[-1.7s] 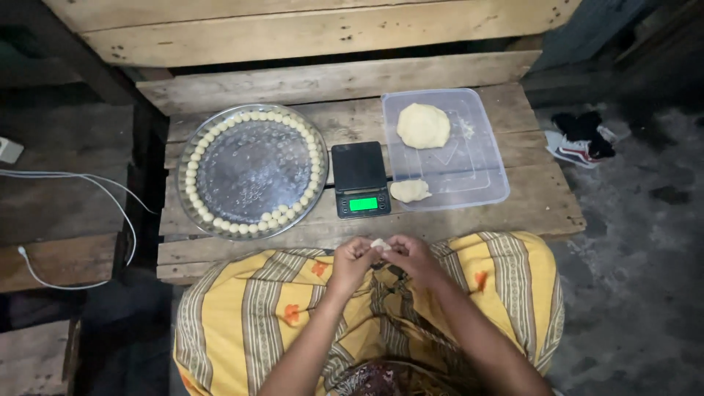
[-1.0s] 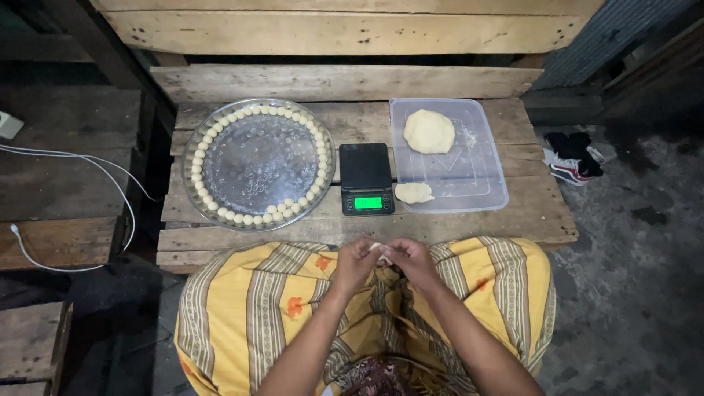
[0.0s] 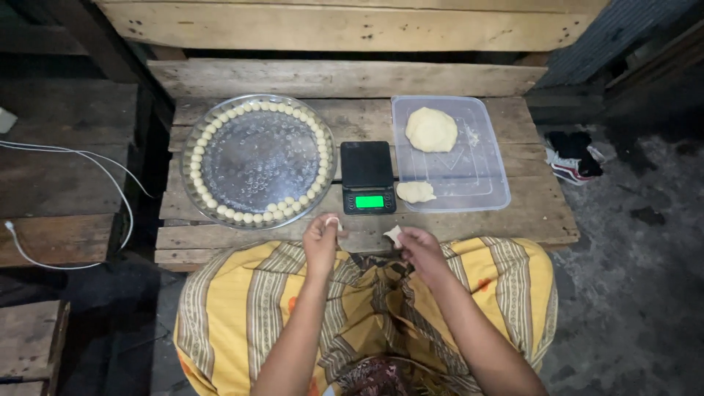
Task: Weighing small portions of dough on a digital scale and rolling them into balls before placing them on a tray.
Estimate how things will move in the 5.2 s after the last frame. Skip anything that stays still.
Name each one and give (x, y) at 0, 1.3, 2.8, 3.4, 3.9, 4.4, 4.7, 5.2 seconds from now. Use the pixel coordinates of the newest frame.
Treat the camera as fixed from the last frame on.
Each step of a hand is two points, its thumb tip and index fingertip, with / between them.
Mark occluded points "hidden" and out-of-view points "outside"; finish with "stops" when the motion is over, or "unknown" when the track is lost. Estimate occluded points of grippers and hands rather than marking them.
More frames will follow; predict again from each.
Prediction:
small dough portion: (393, 234) (357, 156) stops
tiny dough scrap: (333, 223) (379, 252) (351, 232) (358, 230) (377, 249) (381, 247) (377, 246) (354, 229)
left hand: (334, 222)/(337, 217) (379, 260)/(382, 234) (347, 225)/(349, 224) (355, 232)/(359, 226) (381, 254)/(376, 243) (380, 248)/(381, 244) (378, 250)/(379, 244) (354, 227)/(352, 225)
right hand: (399, 235)/(399, 231) (383, 253)/(382, 248) (377, 165)/(376, 169) (374, 190)/(373, 191) (383, 251)/(382, 247) (386, 243)/(386, 240) (385, 243)/(385, 244) (403, 206)/(397, 210)

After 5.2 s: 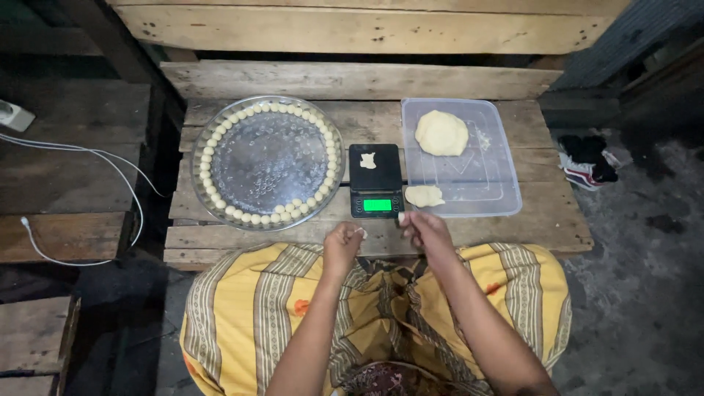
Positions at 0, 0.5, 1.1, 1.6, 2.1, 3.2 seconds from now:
tiny dough scrap: (362, 233) (365, 237) (390, 249) (385, 243) (400, 229) hidden
left hand: (362, 231)/(360, 229) (371, 238)/(370, 234) (390, 246)/(385, 243) (384, 246)/(382, 240) (377, 235)/(380, 234) (379, 244)/(382, 235)
right hand: (412, 211)/(406, 215) (371, 153)/(376, 165) (392, 253)/(388, 239) (388, 247)/(389, 240) (405, 233)/(406, 229) (359, 163)/(362, 160)

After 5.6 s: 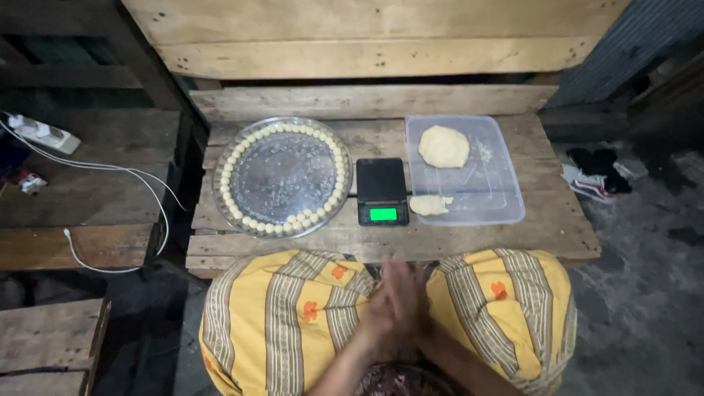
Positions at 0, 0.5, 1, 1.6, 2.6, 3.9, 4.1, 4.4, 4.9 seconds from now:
small dough portion: hidden hidden (387, 291) (269, 210) hidden (285, 225) stops
flat dough chunk: (429, 205) (429, 205) (429, 205) (429, 205) (429, 205) (429, 205) (430, 209) (432, 210) (403, 263)
left hand: (405, 277)/(400, 278) (383, 366)/(383, 319) (371, 285)/(386, 276) (266, 201)/(272, 205) (294, 221)/(293, 211) (318, 239)/(321, 235) (320, 240)/(321, 237) (324, 236)/(329, 232) (408, 275)/(405, 263)
right hand: (387, 312)/(397, 267) (379, 271)/(391, 264) (397, 301)/(404, 248) (399, 275)/(403, 244) (434, 235)/(440, 223) (439, 211)/(441, 202) (439, 213)/(443, 200) (440, 214)/(441, 203) (409, 267)/(407, 252)

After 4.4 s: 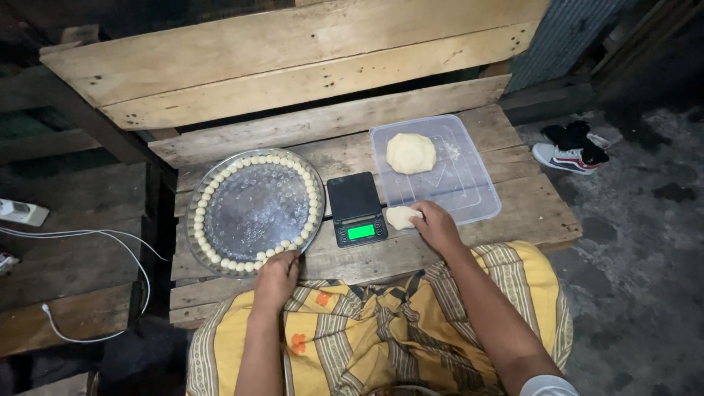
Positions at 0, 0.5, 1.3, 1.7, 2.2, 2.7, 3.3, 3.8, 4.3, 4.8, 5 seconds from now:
flat dough chunk: (403, 217) (378, 278) (383, 278) (400, 223) (435, 211) (420, 215) stops
small dough portion: hidden hidden (408, 240) (446, 221) (456, 218) (375, 264) (376, 282) (364, 241) (349, 208) stops
left hand: (296, 264)/(301, 259) (385, 291)/(381, 277) (385, 278)/(383, 278) (406, 235)/(398, 224) (428, 223)/(426, 210) (378, 274)/(378, 270) (369, 278)/(368, 274) (342, 268)/(339, 258) (355, 270)/(355, 263) (374, 283)/(373, 279) (350, 263)/(354, 266)
right hand: (412, 219)/(412, 208) (386, 281)/(382, 266) (412, 241)/(414, 245) (446, 220)/(451, 220) (446, 224)/(460, 215) (378, 276)/(375, 264) (380, 280)/(382, 279) (366, 243)/(369, 239) (366, 231)/(374, 222) (386, 282)/(387, 272) (381, 274)/(386, 271)

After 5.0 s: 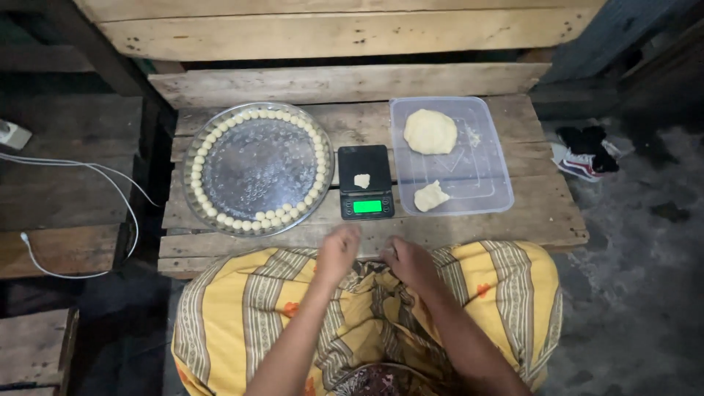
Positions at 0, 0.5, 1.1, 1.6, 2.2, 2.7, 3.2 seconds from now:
small dough portion: (362, 180) (366, 182) (379, 235) (373, 245) (368, 174) (360, 172) (360, 172)
left hand: (357, 236)/(360, 240) (363, 183)/(355, 178) (382, 241)/(382, 232) (376, 249)/(379, 245) (366, 179)/(370, 167) (346, 247)/(351, 239) (326, 258)/(336, 247)
right hand: (386, 251)/(390, 248) (384, 251)/(393, 250) (390, 242)/(387, 233) (393, 246)/(390, 245) (415, 223)/(420, 221) (430, 211)/(437, 211) (438, 200)/(442, 199)

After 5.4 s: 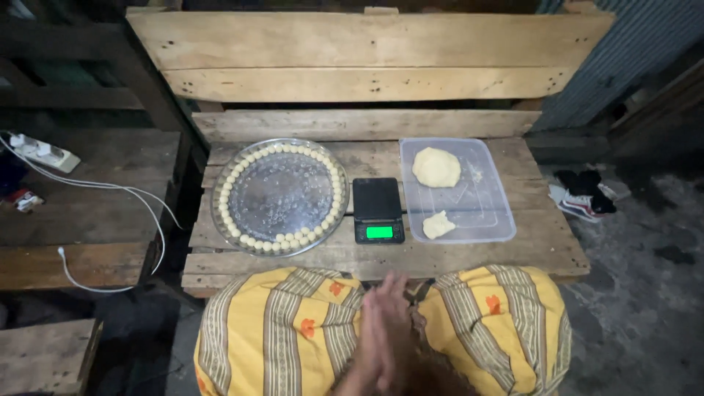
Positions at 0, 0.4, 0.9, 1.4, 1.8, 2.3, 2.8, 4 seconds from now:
left hand: (364, 323)/(385, 287) (388, 342)/(391, 298) (392, 299)/(391, 282) (379, 324)/(382, 291) (348, 281)/(347, 269) (264, 216)/(255, 225) (263, 233)/(274, 230) (365, 294)/(365, 296)
right hand: (387, 343)/(393, 282) (389, 315)/(395, 266) (380, 296)/(387, 257) (376, 291)/(379, 260) (401, 284)/(406, 250) (396, 276)/(393, 251) (392, 275)/(387, 252) (505, 229)/(506, 209)

